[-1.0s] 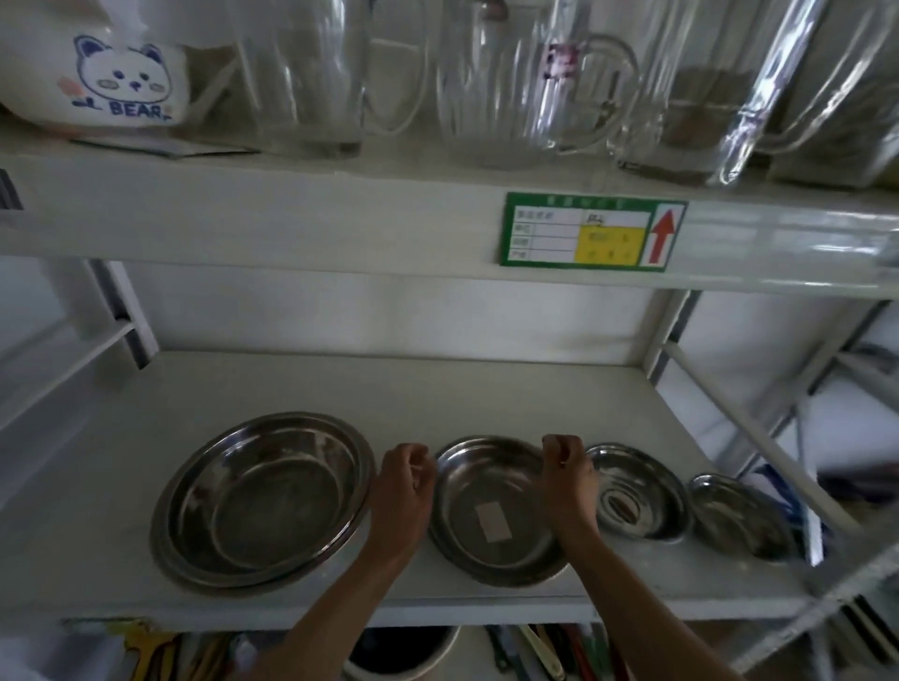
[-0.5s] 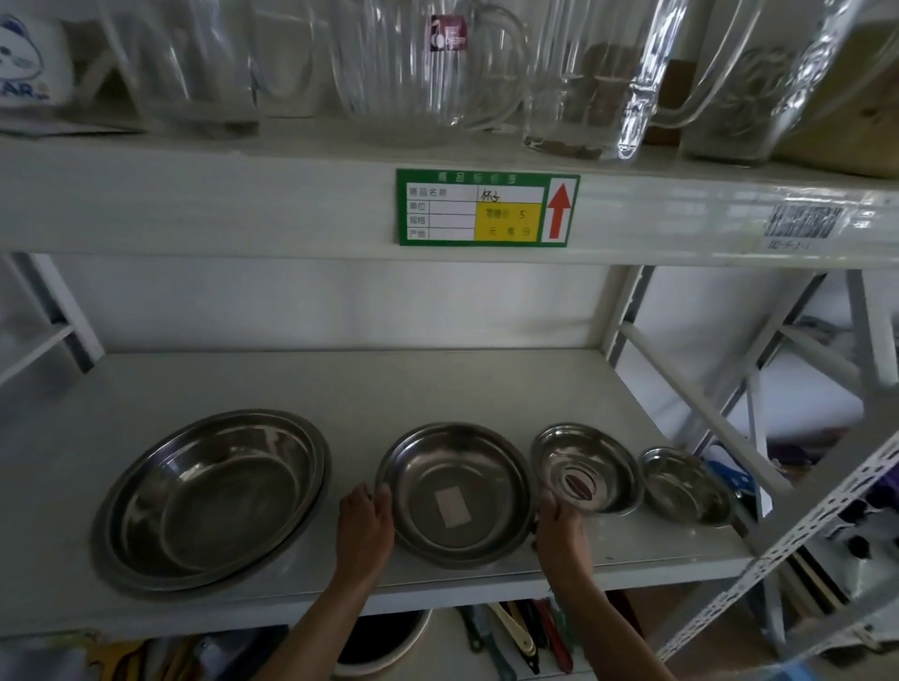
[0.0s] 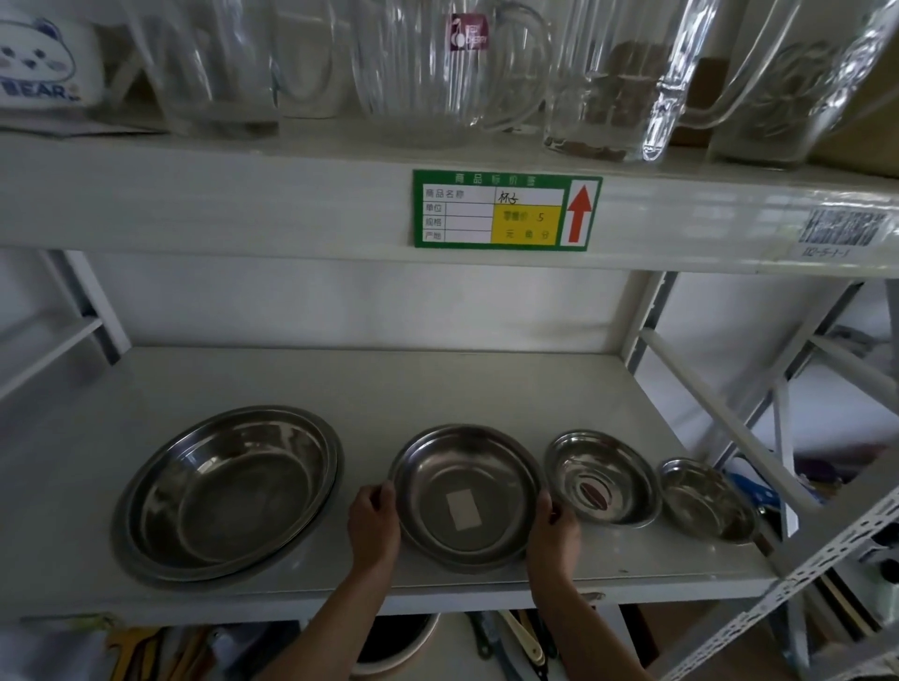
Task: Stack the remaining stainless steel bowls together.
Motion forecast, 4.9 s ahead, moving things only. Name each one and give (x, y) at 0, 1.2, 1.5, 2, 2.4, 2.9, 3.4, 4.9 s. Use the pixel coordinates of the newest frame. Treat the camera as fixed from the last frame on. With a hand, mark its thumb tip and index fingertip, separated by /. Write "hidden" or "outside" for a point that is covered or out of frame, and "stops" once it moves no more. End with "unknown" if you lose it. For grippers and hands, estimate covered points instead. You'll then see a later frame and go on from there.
medium steel bowl with sticker: (466, 496) (257, 425) (220, 459) (223, 480) (222, 480) (226, 487) (235, 490) (380, 484)
large steel bowl: (230, 493) (230, 493) (230, 493) (230, 493) (230, 493) (230, 493) (210, 497) (367, 491)
left hand: (387, 488)/(397, 498) (154, 443)/(160, 448) (112, 480)/(123, 487) (124, 495)/(131, 513) (128, 498)/(124, 513) (126, 501)/(119, 513) (134, 495)/(126, 517) (290, 460)/(295, 482)
right hand: (545, 495)/(531, 507) (359, 399)/(352, 402) (319, 427)/(313, 431) (320, 439)/(321, 447) (323, 445)/(327, 450) (323, 444)/(333, 445) (330, 423)/(343, 432) (473, 448)/(469, 467)

